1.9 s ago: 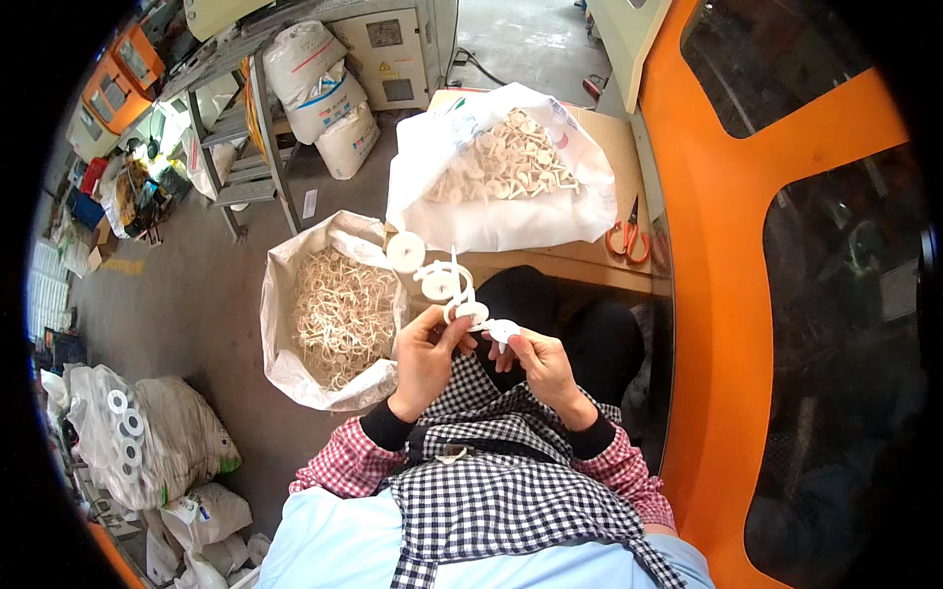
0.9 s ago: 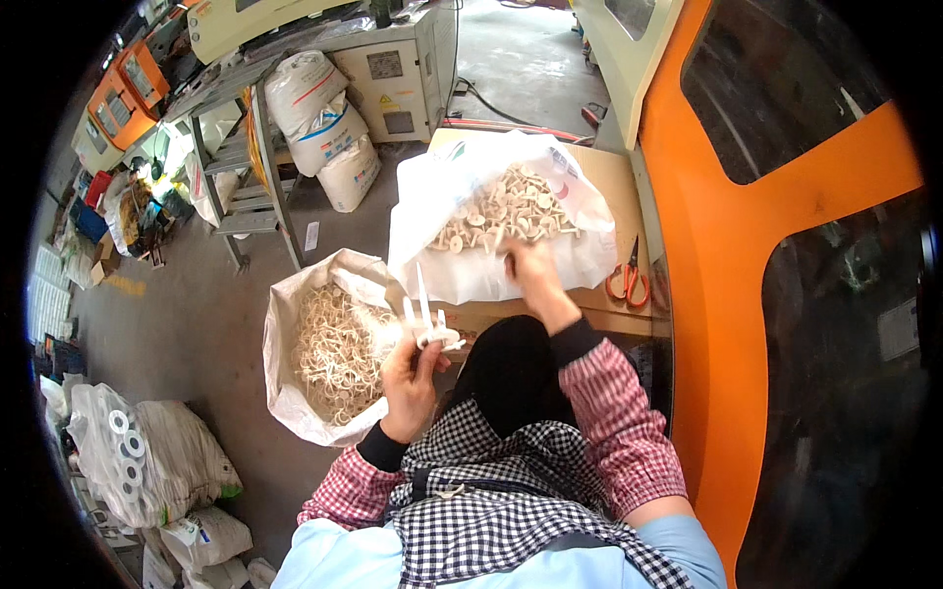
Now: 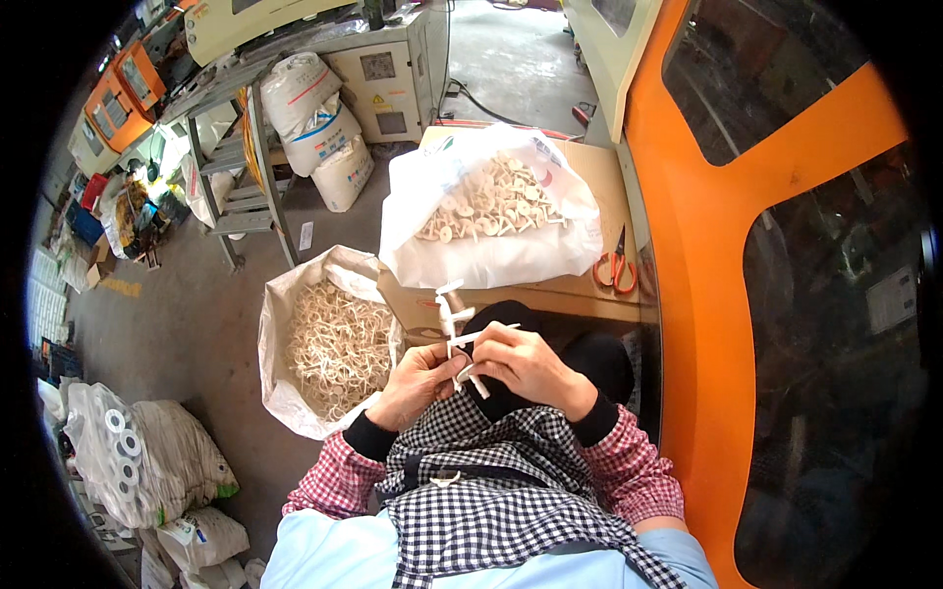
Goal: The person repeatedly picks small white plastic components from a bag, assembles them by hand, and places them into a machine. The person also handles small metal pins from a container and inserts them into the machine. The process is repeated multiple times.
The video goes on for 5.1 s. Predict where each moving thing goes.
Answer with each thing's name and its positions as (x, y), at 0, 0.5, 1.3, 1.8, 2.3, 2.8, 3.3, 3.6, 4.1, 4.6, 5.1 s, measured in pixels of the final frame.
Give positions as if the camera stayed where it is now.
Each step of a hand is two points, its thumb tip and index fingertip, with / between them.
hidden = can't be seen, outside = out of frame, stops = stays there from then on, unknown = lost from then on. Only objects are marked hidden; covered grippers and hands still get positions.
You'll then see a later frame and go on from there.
white curved plastic runner: (454, 343) (445, 334) (454, 306) (470, 323) (424, 325) (420, 308) (444, 331) (447, 347) (440, 352) (355, 382) hidden
white plastic disc with stem: (471, 375) (469, 356) hidden hidden hidden hidden hidden hidden hidden hidden hidden
white plastic disc with stem: (448, 290) (418, 285) (441, 256) (485, 301) (477, 340) hidden hidden hidden hidden hidden hidden
white plastic disc with stem: (458, 315) (429, 314) (444, 289) (472, 321) (442, 327) (445, 317) (464, 342) (476, 377) (463, 368) hidden hidden
left hand: (459, 352)/(466, 357) (447, 342)/(454, 345) (441, 319)/(443, 321) (455, 343)/(448, 330) (430, 333)/(447, 331) (443, 326)/(446, 334) (455, 344)/(464, 346) (454, 359)/(459, 368) (441, 359)/(443, 359) (368, 381)/(369, 388) (492, 365)/(497, 345)
right hand: (476, 363)/(476, 350) (471, 354)/(469, 360) (481, 202)/(476, 218) (479, 308)/(482, 300) (482, 343)/(482, 338) (511, 207)/(500, 231) (470, 348)/(464, 330) (474, 362)/(475, 356) (471, 363)/(472, 380) (507, 208)/(498, 222) (581, 371)/(573, 365)

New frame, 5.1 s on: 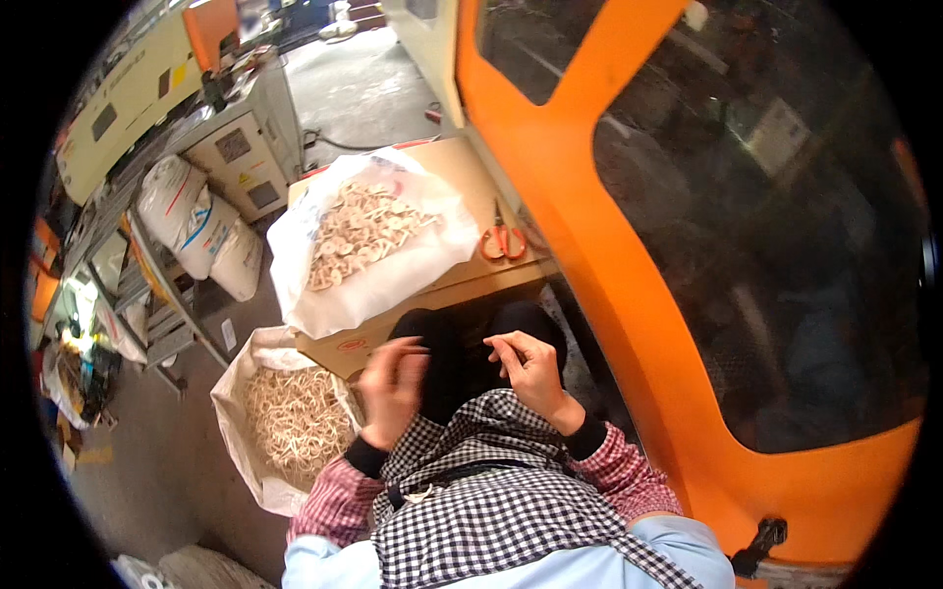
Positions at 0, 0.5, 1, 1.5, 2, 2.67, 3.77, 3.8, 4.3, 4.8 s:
orange sliding machine door: (693, 221) (693, 221) (713, 214) (602, 96) (570, 84) (714, 28) stops
bunch of small metal pins: hidden hidden hidden hidden (690, 379) (691, 376) (675, 377) (677, 375) (642, 376) (546, 384)
left hand: (416, 374)/(412, 355) outside/(786, 563) (742, 499)/(754, 470) (655, 228)/(649, 216) (598, 140)/(590, 135) (697, 346)/(700, 367) (677, 366)/(687, 366) (677, 366)/(687, 367) (639, 367)/(644, 380) (549, 370)/(556, 393)
right hand: (494, 344)/(486, 342) (520, 406)/(518, 399) (516, 417)/(515, 405) (635, 407)/(632, 394) (689, 383)/(696, 372) (704, 382)/(707, 372) (676, 391)/(682, 385) (681, 389)/(687, 383) (655, 381)/(656, 374) (549, 390)/(550, 384)

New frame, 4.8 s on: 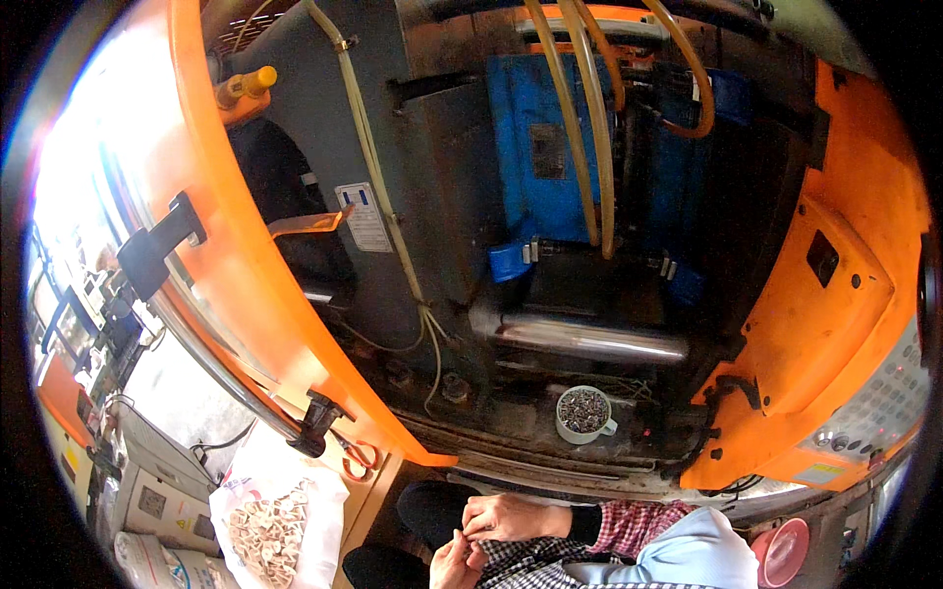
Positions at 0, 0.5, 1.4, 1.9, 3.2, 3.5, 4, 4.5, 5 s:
white molded runner with discs attached: hidden (565, 162) (529, 142) (530, 153) (307, 518) stops
bunch of small metal pins: (466, 537) (457, 539) (437, 554) (426, 563) (481, 405) (488, 420) (493, 426) (484, 424) (462, 381)
small metal pin: hidden hidden hidden hidden (492, 352) (512, 184) (509, 175) (508, 178) hidden
left hand: (458, 527)/(479, 537) (455, 532)/(466, 528) (431, 536)/(441, 539) (417, 552)/(431, 554) (472, 395)/(496, 395) (485, 416)/(497, 411) (489, 423)/(502, 414) (477, 413)/(489, 415) (452, 372)/(473, 381)
right hand: (473, 539)/(471, 533) (464, 537)/(462, 528) (547, 131)/(542, 137) (562, 148)/(557, 154) (502, 345)/(499, 341) (517, 184)/(521, 185) (510, 173)/(514, 175) (514, 185)/(513, 173) (468, 363)/(464, 352)

